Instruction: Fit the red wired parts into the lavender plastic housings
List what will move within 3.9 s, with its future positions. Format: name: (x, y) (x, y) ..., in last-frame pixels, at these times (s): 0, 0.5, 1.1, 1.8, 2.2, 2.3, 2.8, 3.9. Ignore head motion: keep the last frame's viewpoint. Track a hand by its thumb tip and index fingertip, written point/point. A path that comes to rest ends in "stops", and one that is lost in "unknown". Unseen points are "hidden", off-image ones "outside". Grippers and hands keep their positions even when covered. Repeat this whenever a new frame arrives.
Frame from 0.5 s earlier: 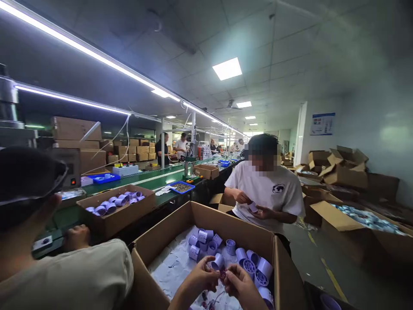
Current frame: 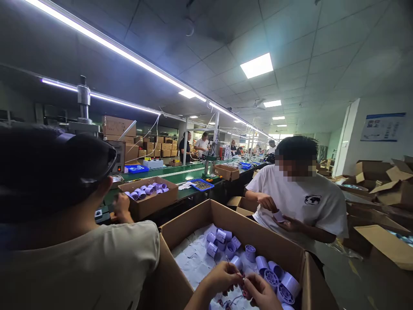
red wired part: (243, 281) (245, 280) (245, 277) (247, 274) (245, 275) (245, 275) (258, 283) (261, 277)
red wired part: hidden (230, 302) (232, 300) (232, 299) (233, 298) (233, 298) (223, 262) hidden
left hand: (242, 278)/(240, 281) (248, 273)/(242, 275) (245, 271)/(241, 273) (248, 271)/(242, 271) (244, 265)/(242, 270) (242, 263)/(240, 268) (220, 245)/(220, 248) unknown
right hand: (246, 279)/(244, 286) (245, 275)/(245, 281) (247, 271)/(246, 275) (250, 268)/(249, 272) (249, 272)/(249, 278) (249, 273)/(249, 279) (256, 276)/(256, 280) (270, 265)/(262, 275)

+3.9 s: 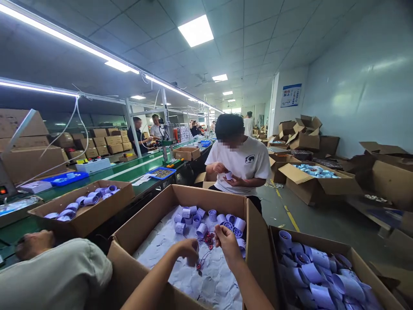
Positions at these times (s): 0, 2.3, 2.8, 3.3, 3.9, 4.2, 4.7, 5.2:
lavender plastic housing: hidden (206, 291) (216, 297) outside outside outside outside outside
red wired part: (213, 237) hidden hidden outside outside hidden hidden hidden

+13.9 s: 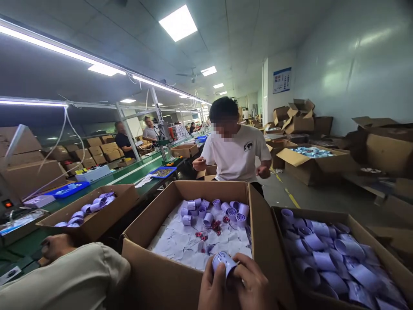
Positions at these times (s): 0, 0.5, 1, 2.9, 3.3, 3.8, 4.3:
lavender plastic housing: (223, 264) (236, 267) (235, 266) hidden hidden hidden hidden
red wired part: hidden hidden hidden (215, 203) (208, 204) (206, 205) (211, 208)
left hand: (218, 261)/(221, 256) (227, 254)/(236, 257) (230, 258)/(225, 252) (197, 210)/(200, 203) (203, 201)/(202, 206) (204, 214)/(203, 218) (200, 218)/(201, 218)
right hand: (236, 271)/(230, 280) (243, 270)/(239, 258) (245, 277)/(234, 246) (214, 207)/(216, 206) (206, 203)/(207, 203) (204, 203)/(207, 202) (206, 211)/(208, 211)

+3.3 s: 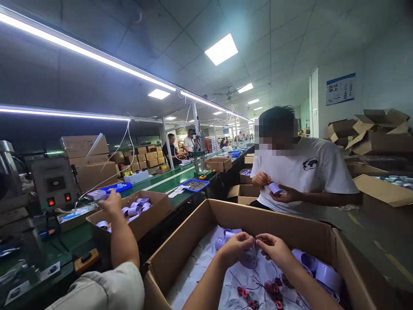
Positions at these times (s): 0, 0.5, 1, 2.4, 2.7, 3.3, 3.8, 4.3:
lavender plastic housing: (248, 254) (247, 248) (245, 252) (233, 233) (234, 236) (236, 238) (240, 243) (239, 242)
red wired part: (258, 244) (254, 245) (263, 251) (261, 236) (258, 241) (252, 245) (245, 244) (239, 243)
left hand: (253, 238)/(248, 243) (251, 258)/(247, 262) (243, 261)/(243, 261) (235, 244)/(231, 223) (238, 247)/(237, 231) (238, 249)/(240, 233) (242, 256)/(247, 235) (240, 255)/(244, 234)
right hand: (255, 241)/(255, 240) (252, 241)/(254, 239) (256, 255)/(257, 254) (255, 233)/(256, 232) (247, 244)/(247, 240) (245, 249)/(244, 245) (247, 248)/(242, 243) (243, 243)/(238, 244)

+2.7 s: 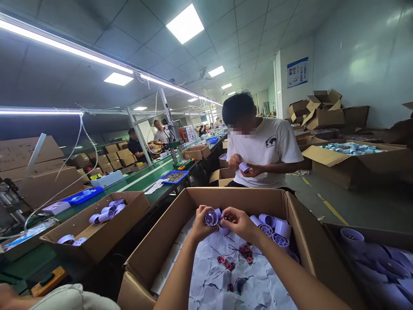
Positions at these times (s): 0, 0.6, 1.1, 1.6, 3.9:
lavender plastic housing: (212, 218) (213, 219) (216, 223) (216, 222) (226, 232)
red wired part: (230, 217) (226, 222) (221, 222) (216, 223) hidden
left hand: (215, 226)/(214, 213) (215, 228)/(216, 214) (219, 233)/(222, 214) (217, 233)/(220, 214) (220, 240)/(227, 230)
right hand: (220, 223)/(221, 219) (220, 227)/(219, 224) (222, 225)/(218, 222) (219, 222)/(215, 224) (235, 226)/(229, 225)

